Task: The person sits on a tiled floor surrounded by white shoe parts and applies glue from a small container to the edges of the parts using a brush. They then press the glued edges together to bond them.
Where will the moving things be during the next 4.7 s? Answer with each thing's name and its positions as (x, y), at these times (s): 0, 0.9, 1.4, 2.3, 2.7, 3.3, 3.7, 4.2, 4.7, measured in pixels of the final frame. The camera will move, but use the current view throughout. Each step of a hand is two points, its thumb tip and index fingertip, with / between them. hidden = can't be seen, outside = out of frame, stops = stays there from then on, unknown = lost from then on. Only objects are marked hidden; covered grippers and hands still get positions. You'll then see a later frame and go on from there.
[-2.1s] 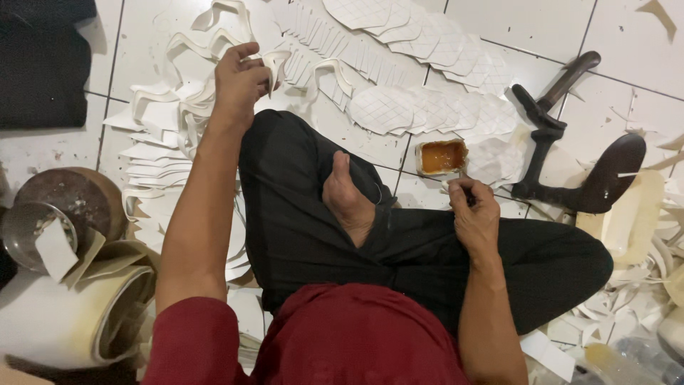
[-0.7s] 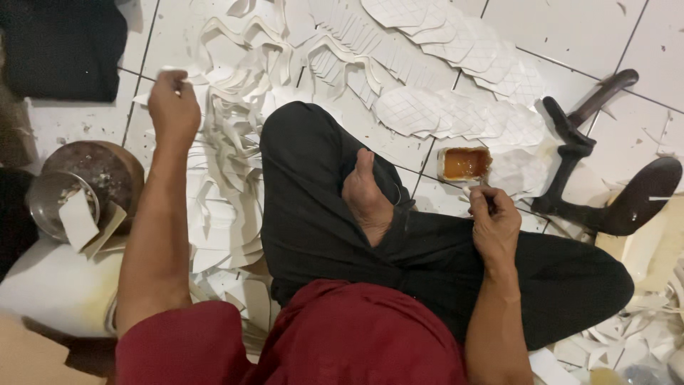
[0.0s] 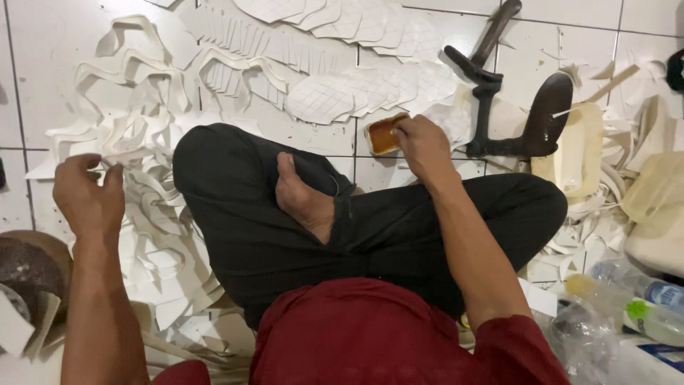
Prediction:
curved white shoe strip: (115, 160) (216, 189) (354, 196) (363, 193) (363, 192) (345, 202) (348, 193) (345, 189) (351, 186)
small glue brush: (394, 132) (398, 151) (400, 172) (385, 163) (376, 184) (395, 132) (397, 129) (393, 155) (364, 189)
left hand: (116, 162)/(97, 156) (209, 170)/(211, 154) (351, 194)/(354, 161) (358, 205)/(367, 161) (358, 207)/(367, 161) (344, 200)/(340, 170) (343, 197)/(349, 170) (344, 191)/(351, 158) (353, 195)/(358, 160)
right hand: (397, 132)/(396, 136) (394, 158)/(399, 159) (405, 174)/(402, 167) (392, 168)/(387, 162) (378, 187)/(374, 182) (395, 134)/(396, 131) (397, 130)/(403, 131) (393, 159)/(394, 156) (365, 188)/(363, 181)

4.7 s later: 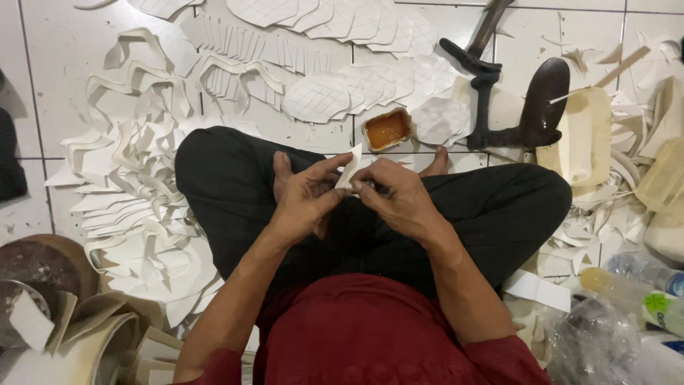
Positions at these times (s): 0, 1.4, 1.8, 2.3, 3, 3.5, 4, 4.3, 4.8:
curved white shoe strip: (344, 184) (352, 192) (352, 184) (354, 174) (351, 179) (345, 178) (348, 178) (347, 177) (331, 178)
small glue brush: (355, 186) (373, 147) (360, 170) (364, 180) (357, 187) (360, 185) (361, 170) (352, 191) (400, 139)
left hand: (346, 193)/(350, 158) (349, 204)/(354, 163) (349, 203)/(354, 160) (347, 182)/(344, 169) (352, 187)/(349, 149) (339, 182)/(338, 160) (344, 202)/(348, 164) (344, 201)/(350, 159) (330, 188)/(320, 153)
right hand: (356, 185)/(354, 179) (379, 143)/(377, 143) (357, 170)/(355, 167) (367, 176)/(361, 174) (355, 182)/(356, 179) (366, 182)/(365, 179) (364, 169)/(358, 166) (354, 192)/(354, 187) (406, 139)/(403, 138)

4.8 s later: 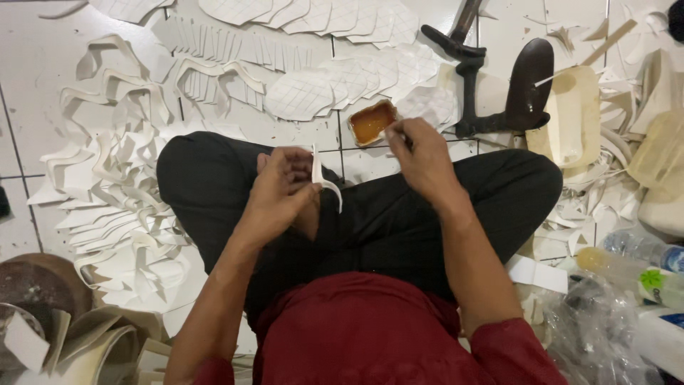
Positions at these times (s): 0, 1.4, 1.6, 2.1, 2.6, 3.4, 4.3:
curved white shoe strip: (317, 178) (311, 170) (315, 170) (329, 174) (329, 173) (326, 169) (180, 98)
small glue brush: (386, 133) (376, 141) (361, 149) (336, 164) (335, 174) (334, 189) (389, 149)
left hand: (317, 188)/(305, 152) (317, 178)/(311, 153) (317, 177)/(316, 153) (328, 196)/(326, 156) (327, 199)/(329, 157) (326, 185)/(322, 142) (187, 99)/(180, 82)
right hand: (391, 133)/(388, 131) (374, 146)/(383, 151) (364, 143)/(363, 145) (339, 162)/(335, 157) (338, 177)/(337, 174) (334, 196)/(343, 196) (395, 146)/(393, 148)

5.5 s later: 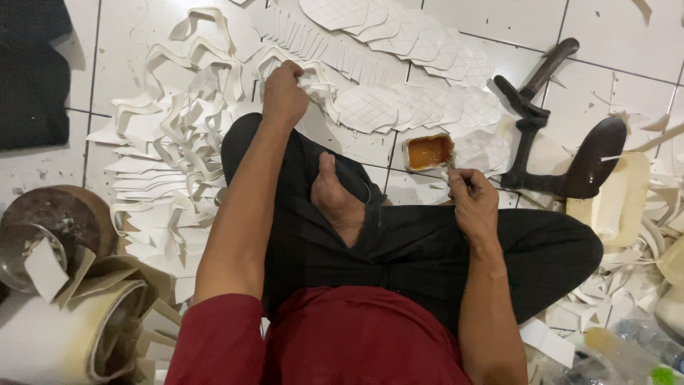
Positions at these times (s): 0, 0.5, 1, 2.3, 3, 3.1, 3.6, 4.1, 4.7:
curved white shoe strip: hidden hidden hidden (193, 177) (319, 208) (351, 215) (392, 211) (399, 206) (399, 207)
small glue brush: (446, 174) (450, 170) (430, 150) (448, 167) (449, 161) (452, 161) (441, 187) (415, 202) (430, 185)
left hand: (292, 92)/(300, 73) (287, 67)/(279, 49) (249, 132)/(236, 131) (199, 194)/(185, 188) (309, 206)/(322, 187) (349, 205)/(361, 182) (390, 203)/(401, 180) (391, 213)/(403, 175) (399, 211)/(412, 170)
right hand: (452, 174)/(450, 176) (455, 169)/(452, 173) (432, 151)/(436, 151) (457, 166)/(453, 165) (453, 165)/(453, 159) (456, 165)/(455, 159) (447, 193)/(444, 184) (414, 204)/(414, 195) (429, 189)/(427, 180)

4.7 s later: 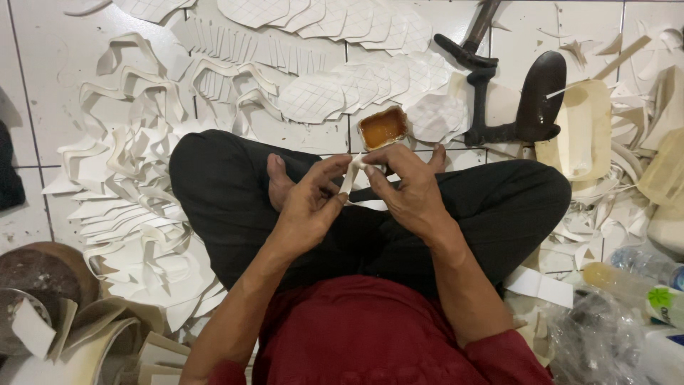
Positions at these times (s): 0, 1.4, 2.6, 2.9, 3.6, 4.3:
curved white shoe strip: (345, 192) (349, 193) (337, 179) (336, 176) (341, 173) (324, 180)
small glue brush: (363, 165) (358, 187) (376, 154) (377, 155) (349, 179) (391, 132)
left hand: (347, 196)/(349, 153) (347, 205)/(350, 156) (337, 193)/(338, 159) (335, 196)/(335, 161) (343, 200)/(344, 157) (322, 190)/(325, 173)
right hand: (364, 169)/(360, 160) (360, 192)/(357, 182) (382, 157)/(376, 152) (382, 160)/(378, 151) (345, 179)/(343, 174) (393, 133)/(393, 127)

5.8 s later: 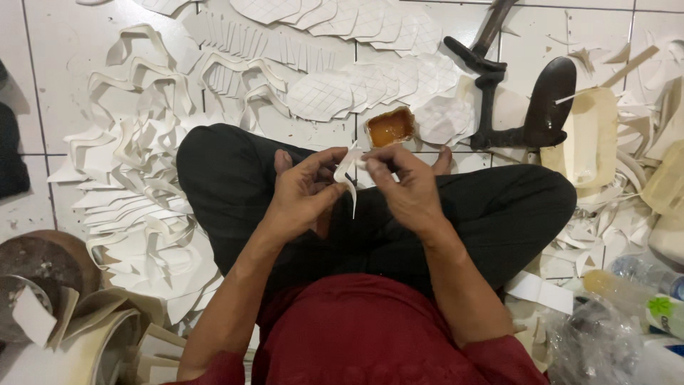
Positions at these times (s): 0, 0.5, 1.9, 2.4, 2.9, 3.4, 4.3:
curved white shoe strip: (343, 174) (343, 174) (345, 173) (346, 171) (342, 168) (340, 169) (220, 102)
small glue brush: (363, 161) (353, 177) (351, 182) (354, 185) (348, 190) (344, 190) (395, 162)
left hand: (341, 189)/(342, 152) (345, 189)/(345, 145) (338, 177)/(342, 153) (341, 184)/(342, 150) (335, 182)/(336, 151) (333, 178)/(336, 145) (220, 108)/(203, 83)
right hand: (373, 160)/(368, 153) (349, 175)/(347, 171) (354, 185)/(352, 181) (353, 185)/(354, 182) (347, 199)/(350, 195) (347, 193)/(347, 190) (403, 163)/(400, 163)

